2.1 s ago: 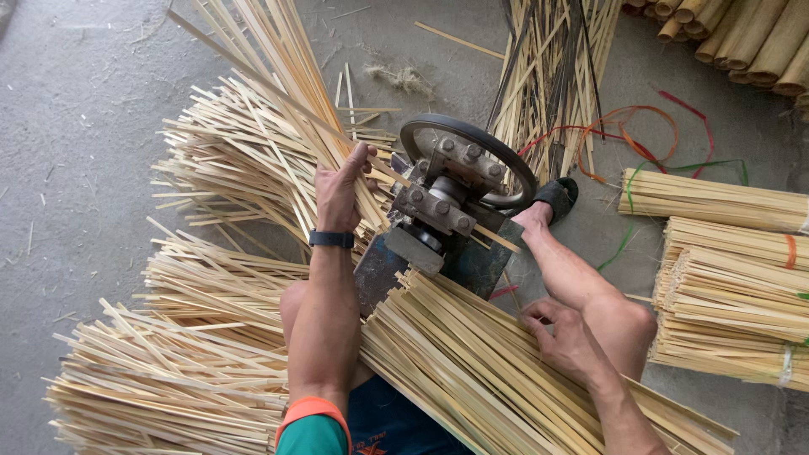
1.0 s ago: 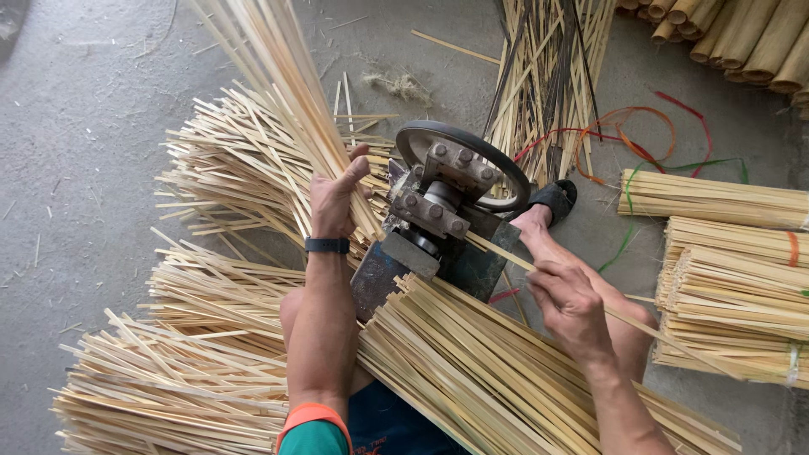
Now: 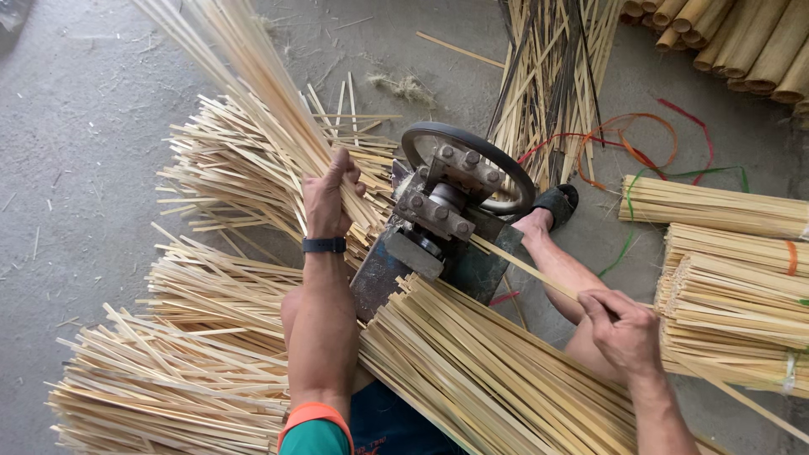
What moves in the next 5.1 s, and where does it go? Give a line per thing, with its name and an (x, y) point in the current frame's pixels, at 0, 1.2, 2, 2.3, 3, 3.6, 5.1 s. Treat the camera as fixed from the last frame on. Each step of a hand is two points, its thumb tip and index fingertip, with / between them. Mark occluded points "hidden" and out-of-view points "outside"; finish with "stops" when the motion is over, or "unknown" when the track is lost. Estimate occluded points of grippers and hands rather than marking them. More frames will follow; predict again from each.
bunch of thin pale bamboo strips: (272, 99) (268, 104) (295, 95) (294, 94) (258, 103) (287, 94) (241, 108)
single bamboo strip: hidden (608, 336) (588, 305) (400, 188) hidden hidden hidden
single bamboo strip: hidden hidden hidden hidden (626, 332) (281, 112) hidden
left hand: (338, 152)/(337, 148) (324, 147)/(332, 151) (365, 167)/(356, 152) (362, 157)/(360, 154) (333, 148)/(336, 152) (355, 156)/(355, 151) (316, 150)/(322, 152)
right hand: (582, 298)/(584, 294) (560, 332)/(558, 321) (544, 298)/(543, 276) (520, 333)/(521, 318) (543, 289)/(545, 279) (547, 329)/(546, 318) (571, 324)/(570, 319)

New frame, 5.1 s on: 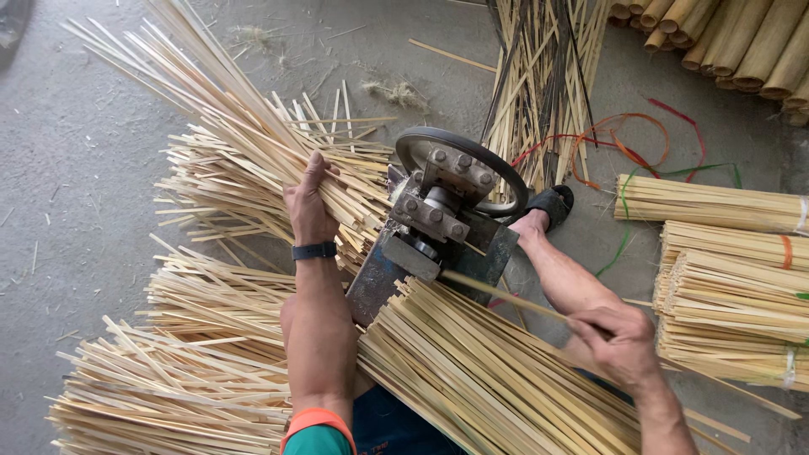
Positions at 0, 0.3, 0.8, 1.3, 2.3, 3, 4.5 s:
bunch of thin pale bamboo strips: (240, 116) (269, 106) (290, 101) (261, 106) (285, 103) stops
single bamboo strip: (619, 341) (617, 332) (348, 161) hidden hidden hidden hidden
single bamboo strip: hidden hidden hidden hidden (615, 341) (569, 301) hidden
left hand: (315, 156)/(321, 159) (336, 158)/(335, 159) (360, 164)/(358, 159) (330, 157)/(334, 158) (351, 166)/(352, 160) (359, 167)/(356, 164) (351, 173)/(340, 158)
right hand: (570, 324)/(570, 320) (555, 295)/(555, 286) (524, 337)/(522, 333) (546, 338)/(545, 334) (570, 319)/(569, 303) (544, 306)/(566, 281) (568, 335)/(575, 334)

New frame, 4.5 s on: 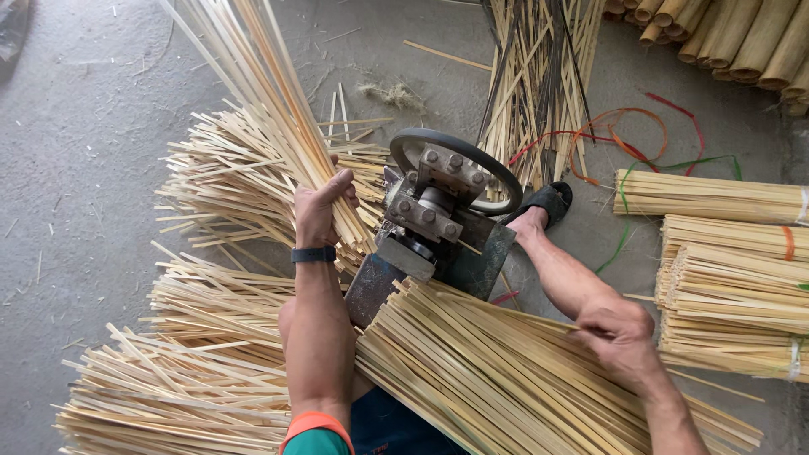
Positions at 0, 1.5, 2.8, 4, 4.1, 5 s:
bunch of thin pale bamboo strips: (281, 107) (259, 121) (266, 112) (287, 110) (287, 110) (239, 123)
single bamboo strip: hidden hidden (613, 344) (342, 168) (274, 135) hidden
left hand: (346, 172)/(336, 158) (321, 159)/(327, 162) (337, 163)/(335, 160) (356, 169)/(354, 163) (353, 167)/(352, 163) (313, 161)/(314, 157)
right hand: (569, 330)/(576, 329) (553, 300)/(557, 286) (581, 329)/(579, 325) (526, 342)/(536, 332) (524, 345)/(526, 340) (543, 288)/(550, 269)

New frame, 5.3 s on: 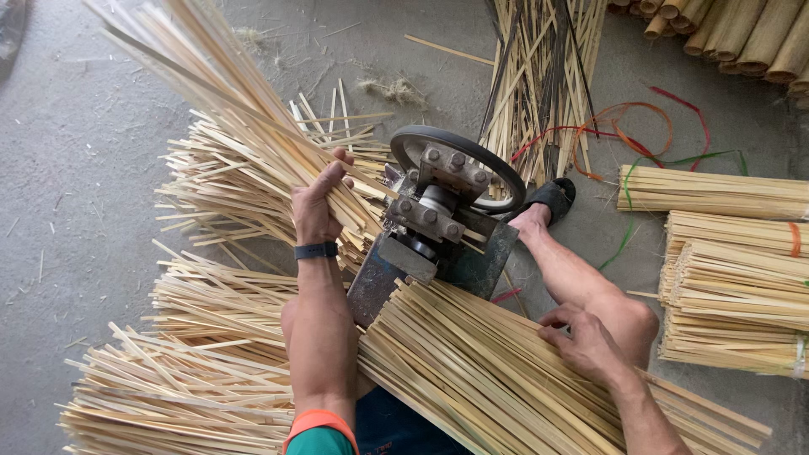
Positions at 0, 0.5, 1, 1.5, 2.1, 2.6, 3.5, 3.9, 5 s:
bunch of thin pale bamboo strips: (253, 116) (249, 122) (282, 105) (274, 105) (239, 127) (278, 107) (250, 129) (262, 117) (258, 116)
single bamboo strip: hidden (611, 340) (568, 287) (261, 118) hidden hidden hidden hidden hidden
single bamboo strip: hidden hidden hidden (614, 345) (620, 324) (338, 170) hidden hidden hidden
single bamboo strip: hidden hidden hidden hidden hidden hidden (649, 344) (588, 300) hidden
left hand: (332, 165)/(326, 148) (314, 162)/(322, 158) (354, 175)/(349, 165) (344, 165)/(343, 155) (310, 167)/(311, 159) (344, 172)/(344, 163) (312, 170)/(318, 164) (335, 177)/(332, 165) (322, 175)/(313, 156)
right hand: (541, 333)/(542, 326) (578, 325)/(572, 318) (550, 288)/(551, 272) (576, 329)/(574, 323) (555, 286)/(551, 285) (542, 333)/(542, 320) (618, 326)/(617, 319) (559, 295)/(559, 279) (589, 311)/(589, 305)

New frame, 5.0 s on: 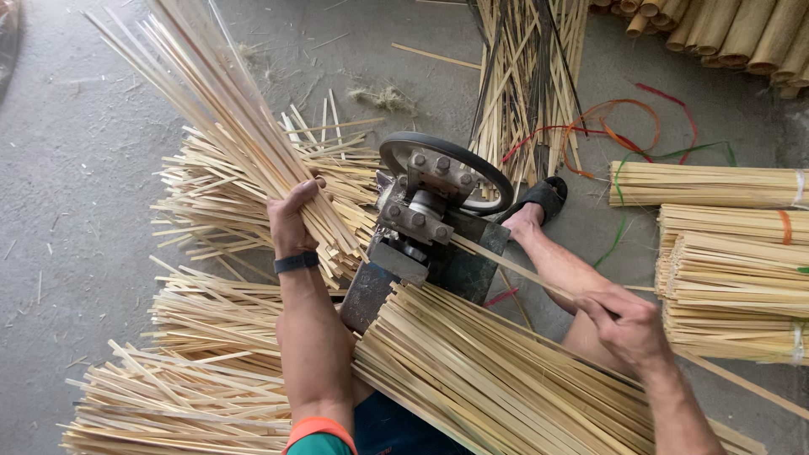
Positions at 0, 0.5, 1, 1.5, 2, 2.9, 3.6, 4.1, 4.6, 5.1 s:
bunch of thin pale bamboo strips: (247, 126) (269, 116) (264, 119) (257, 125) (270, 118) (237, 129) (279, 131) (280, 124) (98, 266) (83, 429)
single bamboo strip: (626, 326) (403, 211) (249, 134) hidden hidden hidden hidden hidden hidden hidden
single bamboo strip: hidden hidden (615, 344) (550, 280) (245, 128) hidden hidden hidden hidden hidden
single bamboo strip: hidden hidden hidden hidden hidden (612, 360) (542, 281) (229, 130) (49, 291) hidden
left hand: (311, 181)/(302, 163) (337, 179)/(332, 168) (325, 171)/(325, 163) (319, 177)/(317, 169) (329, 174)/(327, 163) (298, 204)/(283, 185) (342, 191)/(321, 173) (338, 175)/(319, 157) (185, 278)/(184, 272) (181, 407)/(177, 409)
right hand: (580, 302)/(580, 296) (543, 309)/(553, 296) (577, 331)/(571, 324) (549, 281)/(550, 271) (543, 345)/(538, 343) (557, 339)/(554, 329) (544, 285)/(542, 277) (490, 320)/(490, 308) (258, 347)/(243, 303) (212, 445)/(201, 410)

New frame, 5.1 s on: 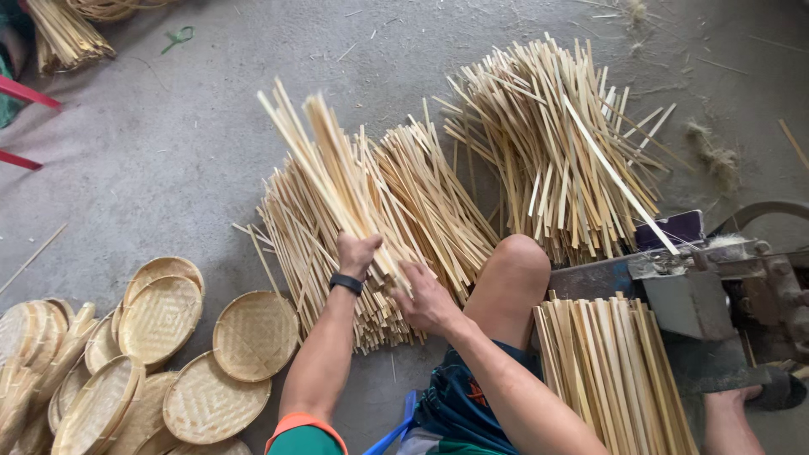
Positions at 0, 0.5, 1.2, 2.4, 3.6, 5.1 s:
bunch of thin pale bamboo strips: (339, 196) (375, 216) hidden hidden hidden hidden
large bundle of yellowish bamboo strips: (613, 392) (613, 392) outside outside outside outside
single bamboo strip: hidden hidden hidden outside (658, 210) (708, 101)
single bamboo strip: hidden hidden hidden hidden outside (659, 136)
left hand: (377, 239)/(373, 237) (404, 263)/(369, 241) (568, 394)/(537, 367) (575, 412)/(545, 401) (673, 213)/(670, 220) (661, 192)/(662, 200)
right hand: (396, 290)/(404, 260) (556, 345)/(562, 320) (656, 441)/(642, 429) outside outside outside

